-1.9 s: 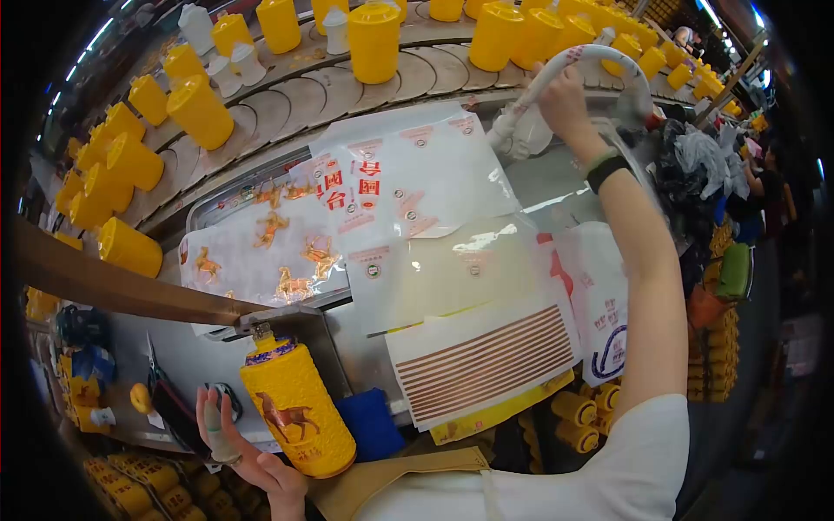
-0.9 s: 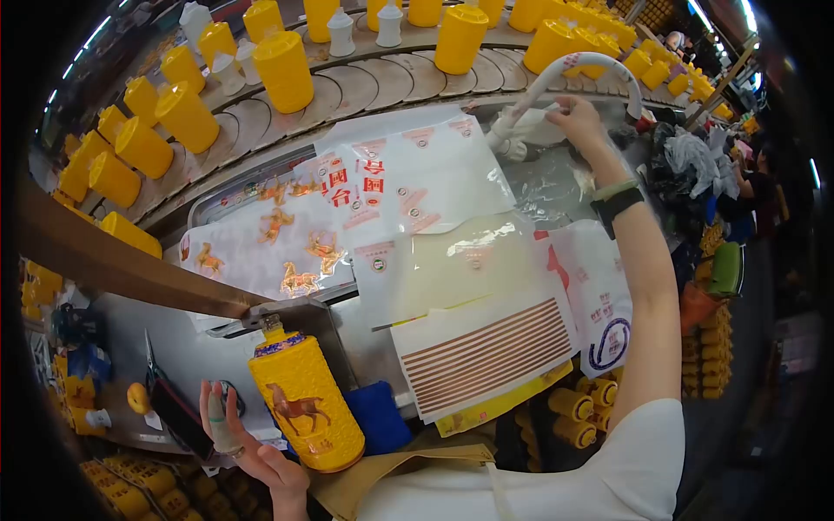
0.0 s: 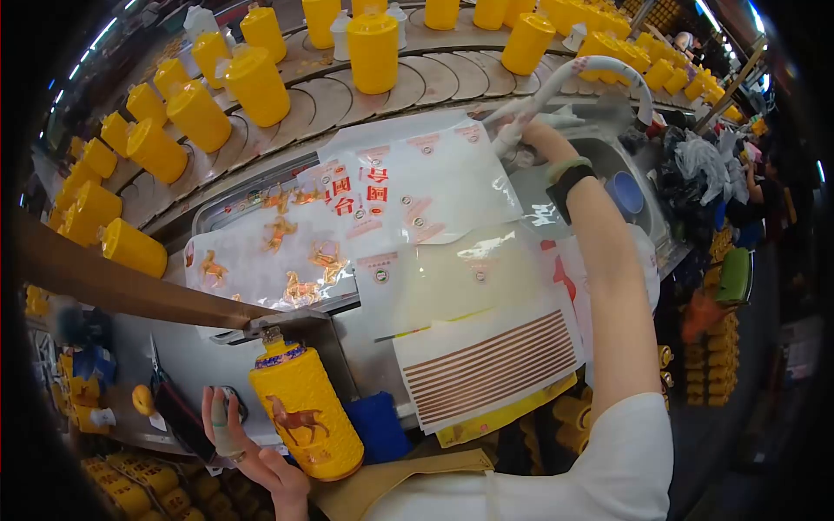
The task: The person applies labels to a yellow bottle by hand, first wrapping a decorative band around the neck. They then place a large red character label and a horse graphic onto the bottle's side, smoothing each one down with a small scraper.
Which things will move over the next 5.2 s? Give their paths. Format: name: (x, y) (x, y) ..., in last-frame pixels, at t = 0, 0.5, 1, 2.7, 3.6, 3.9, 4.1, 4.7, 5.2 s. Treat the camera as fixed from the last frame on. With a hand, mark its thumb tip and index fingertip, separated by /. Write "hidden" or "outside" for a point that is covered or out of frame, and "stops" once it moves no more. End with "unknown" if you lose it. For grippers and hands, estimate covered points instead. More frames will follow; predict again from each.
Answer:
black scraper with green edge: hidden (571, 242) (306, 427) (340, 394) (338, 391) (329, 377) (298, 409) (347, 390) (338, 388)
left hand: (258, 448)/(217, 399) (310, 485)/(244, 410) (358, 465)/(267, 417) (226, 423)/(270, 372) (272, 406)/(255, 359) (271, 422)/(256, 371) (350, 487)/(252, 412) (352, 465)/(283, 418) (340, 455)/(279, 417)
right hand: (500, 127)/(499, 129) (575, 189)/(545, 184) (318, 424)/(307, 396) (309, 405)/(320, 384) (306, 405)/(321, 376) (326, 378)/(320, 345) (319, 392)/(285, 367) (356, 378)/(345, 352) (297, 409)/(318, 371)

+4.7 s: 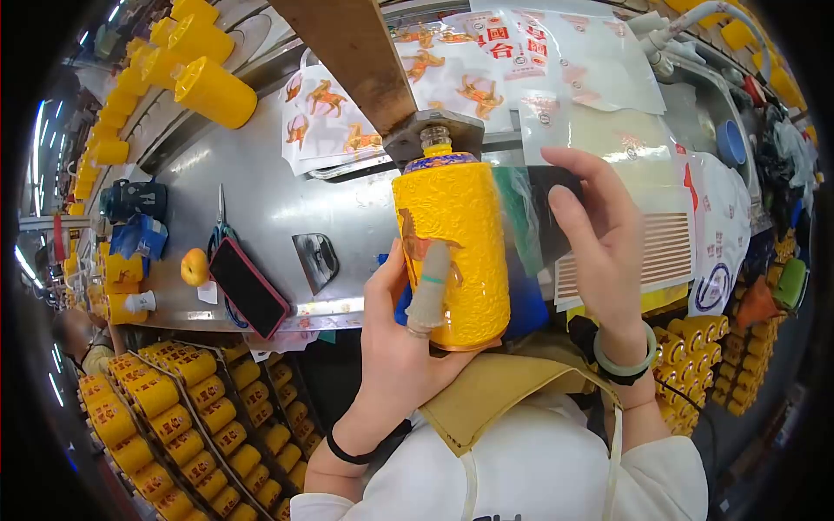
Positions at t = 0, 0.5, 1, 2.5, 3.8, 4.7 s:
black scraper with green edge: (537, 212) (527, 209) (520, 208) (522, 220) (473, 298) (514, 188)
left hand: (490, 335)/(435, 247) (476, 320)/(425, 250) (477, 322)/(431, 258) (417, 222)/(425, 188) (342, 357)/(359, 236) (461, 323)/(409, 269)
right hand: (556, 194)/(547, 161) (463, 233)/(492, 190) (455, 234)/(491, 190) (461, 241)/(492, 212) (490, 353)/(461, 358) (522, 218)/(498, 175)

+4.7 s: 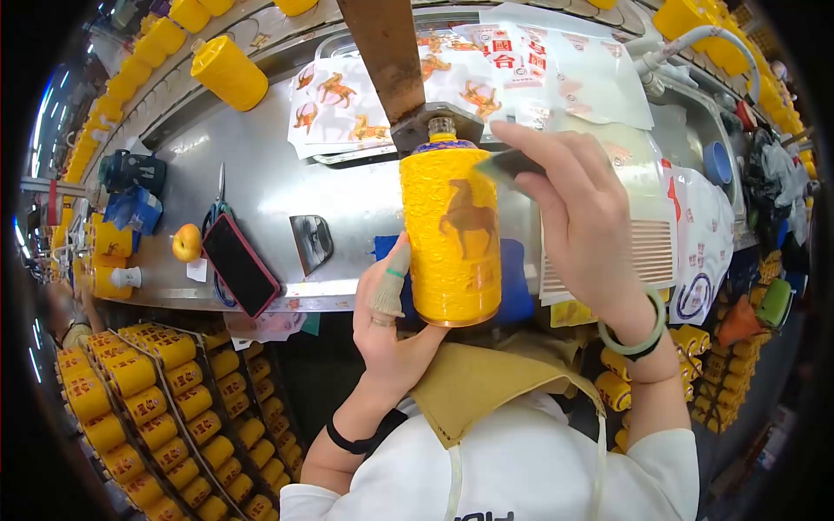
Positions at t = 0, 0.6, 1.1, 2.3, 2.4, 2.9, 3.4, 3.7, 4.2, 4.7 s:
black scraper with green edge: (511, 168) (509, 152) (511, 182) (446, 167) (447, 178) (453, 230) (539, 213) (520, 271) (524, 266) (518, 263)
left hand: (451, 305)/(407, 244) (475, 310)/(431, 229) (467, 304)/(447, 245) (462, 304)/(408, 233) (461, 304)/(404, 233) (460, 309)/(399, 231) (477, 335)/(397, 220) (447, 272)/(402, 196) (440, 269)/(403, 197) (436, 263)/(403, 199)
right hand: (516, 197)/(498, 154) (522, 153)/(500, 102) (519, 187)/(513, 140) (467, 192)/(448, 155) (477, 177)/(459, 147) (474, 268)/(463, 263) (505, 243)/(519, 182) (462, 286)/(494, 245) (466, 282)/(495, 248) (461, 268)/(493, 244)

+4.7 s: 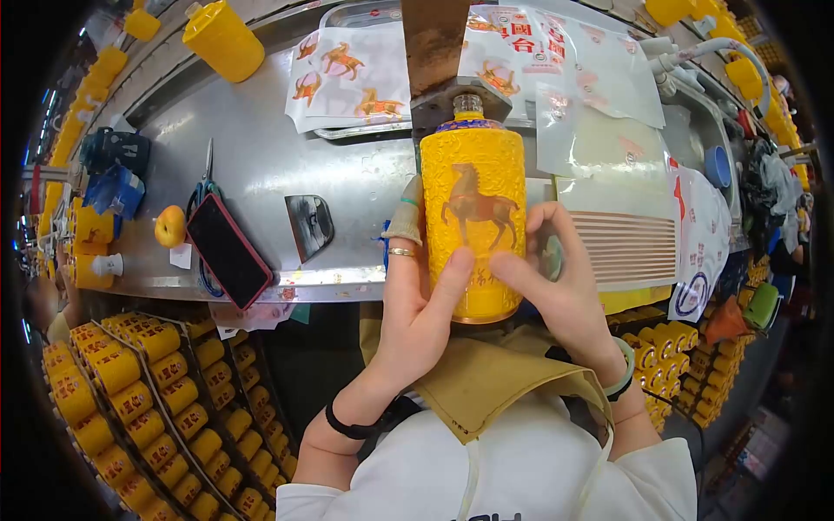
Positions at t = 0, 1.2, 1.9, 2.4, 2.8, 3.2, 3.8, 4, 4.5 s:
black scraper with green edge: (551, 257) (560, 255) (554, 261) (554, 261) (545, 233) (488, 229) (519, 280) (545, 290) (549, 266)
left hand: (467, 254)/(427, 181) (425, 255)/(409, 196) (468, 279)/(417, 197) (469, 278)/(417, 198) (491, 284)/(418, 198) (491, 281)/(417, 196) (494, 359)/(396, 217) (463, 306)/(400, 207) unknown
right hand: (492, 260)/(523, 235) (508, 252)/(527, 240) (496, 274)/(525, 244) (493, 274)/(524, 241) (536, 244)/(538, 188) (516, 240)/(476, 187) (537, 331)/(519, 324) (555, 302)/(555, 284) (493, 275)/(523, 238)

